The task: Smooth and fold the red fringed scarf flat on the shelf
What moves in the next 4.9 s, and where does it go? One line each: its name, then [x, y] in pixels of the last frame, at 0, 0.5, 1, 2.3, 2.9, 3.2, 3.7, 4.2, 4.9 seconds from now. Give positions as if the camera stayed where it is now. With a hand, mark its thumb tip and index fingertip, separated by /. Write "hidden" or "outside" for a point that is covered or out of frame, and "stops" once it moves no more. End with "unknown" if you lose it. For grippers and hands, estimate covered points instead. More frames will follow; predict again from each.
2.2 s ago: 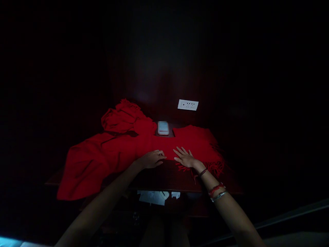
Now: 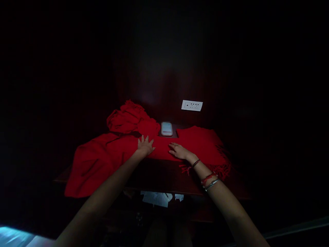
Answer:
left hand: [155, 147]/[153, 140] [157, 154]/[162, 149] unknown
right hand: [170, 151]/[169, 145] [170, 155]/[169, 147] [171, 155]/[170, 147] [175, 156]/[174, 154] [179, 157]/[178, 155] [182, 158]/[181, 159] [181, 159]/[180, 157] [181, 159]/[181, 160] [185, 160]/[185, 160]

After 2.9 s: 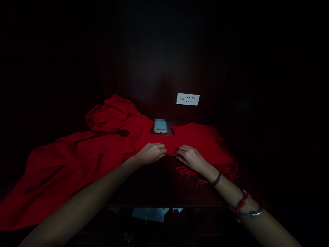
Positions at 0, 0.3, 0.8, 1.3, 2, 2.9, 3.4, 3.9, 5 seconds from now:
left hand: [165, 155]/[163, 155] [166, 157]/[164, 157] [167, 158]/[167, 155] [166, 158]/[164, 158] [168, 160]/[168, 160] [178, 161]/[178, 161] [178, 160]/[179, 159] [186, 160]/[186, 158] [187, 160]/[186, 159]
right hand: [176, 157]/[175, 154] [179, 159]/[179, 159] [178, 160]/[177, 157] [179, 160]/[179, 161] [183, 160]/[183, 160] [196, 160]/[194, 160] [196, 159]/[194, 159] [196, 159]/[194, 157] [203, 159]/[200, 159]

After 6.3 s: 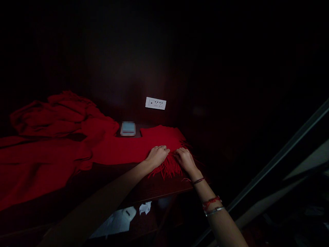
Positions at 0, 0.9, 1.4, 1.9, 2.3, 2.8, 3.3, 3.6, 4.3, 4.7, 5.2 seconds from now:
left hand: [168, 153]/[167, 153] [167, 154]/[167, 153] [173, 155]/[174, 154] [171, 154]/[173, 154] [172, 154]/[172, 154] [176, 154]/[177, 154] [180, 152]/[180, 151] [180, 153]/[180, 153] [177, 153]/[176, 152] [177, 154]/[176, 153] [175, 156]/[175, 155]
right hand: [175, 154]/[174, 154] [179, 152]/[178, 152] [182, 154]/[181, 154] [184, 153]/[183, 152] [187, 153]/[185, 154] [186, 153]/[185, 153] [185, 152]/[184, 154] [182, 153]/[182, 152] [183, 153]/[182, 153] stops

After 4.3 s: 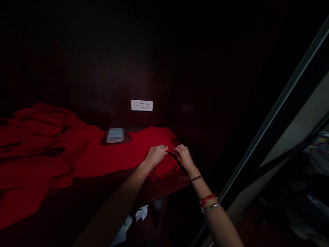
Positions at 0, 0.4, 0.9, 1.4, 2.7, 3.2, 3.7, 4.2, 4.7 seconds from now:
left hand: [167, 153]/[166, 152] [167, 153]/[166, 152] [165, 156]/[165, 155] [164, 170]/[165, 158] [167, 174]/[165, 158] [168, 175]/[165, 158] [167, 175]/[165, 157] [141, 166]/[148, 158] [139, 158]/[141, 158]
right hand: [173, 152]/[172, 152] [172, 153]/[171, 152] [172, 153]/[171, 154] [162, 152]/[161, 141] [159, 141]/[157, 132] [163, 136]/[164, 128] [160, 135]/[160, 127] [161, 157]/[157, 153] [148, 159]/[146, 154]

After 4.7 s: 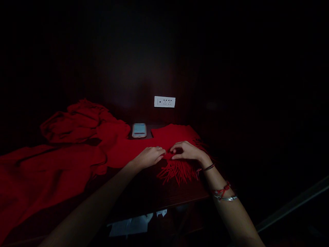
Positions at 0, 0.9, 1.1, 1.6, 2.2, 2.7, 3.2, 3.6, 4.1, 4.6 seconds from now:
left hand: [162, 156]/[164, 156] [164, 157]/[163, 157] [163, 162]/[163, 162] [165, 159]/[171, 155] [173, 148]/[177, 144] [166, 142]/[169, 136] [153, 166]/[159, 157] [152, 166]/[157, 159] [150, 161]/[153, 160] [149, 162]/[151, 163]
right hand: [173, 159]/[170, 153] [174, 157]/[171, 155] [173, 158]/[170, 159] [176, 165]/[173, 164] [176, 167]/[173, 166] [179, 163]/[175, 162] [185, 156]/[182, 157] [165, 162]/[161, 159] [165, 162]/[163, 161] [165, 162]/[166, 164]

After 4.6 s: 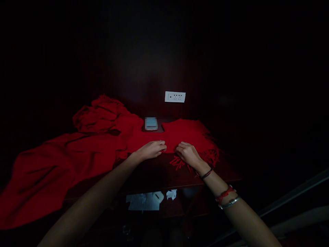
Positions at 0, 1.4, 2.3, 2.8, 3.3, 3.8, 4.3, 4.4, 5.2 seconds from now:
left hand: [161, 151]/[163, 152] [172, 144]/[177, 137] [153, 147]/[157, 139] [151, 151]/[153, 142] [156, 155]/[161, 148] [169, 131]/[168, 128] [150, 153]/[154, 146] [145, 155]/[151, 149] [146, 147]/[147, 148]
right hand: [176, 151]/[176, 153] [177, 155]/[172, 155] [172, 146]/[169, 145] [165, 153]/[163, 149] [187, 152]/[182, 148] [176, 152]/[175, 152] [171, 152]/[170, 153] [167, 152]/[167, 153] [163, 152]/[163, 151]

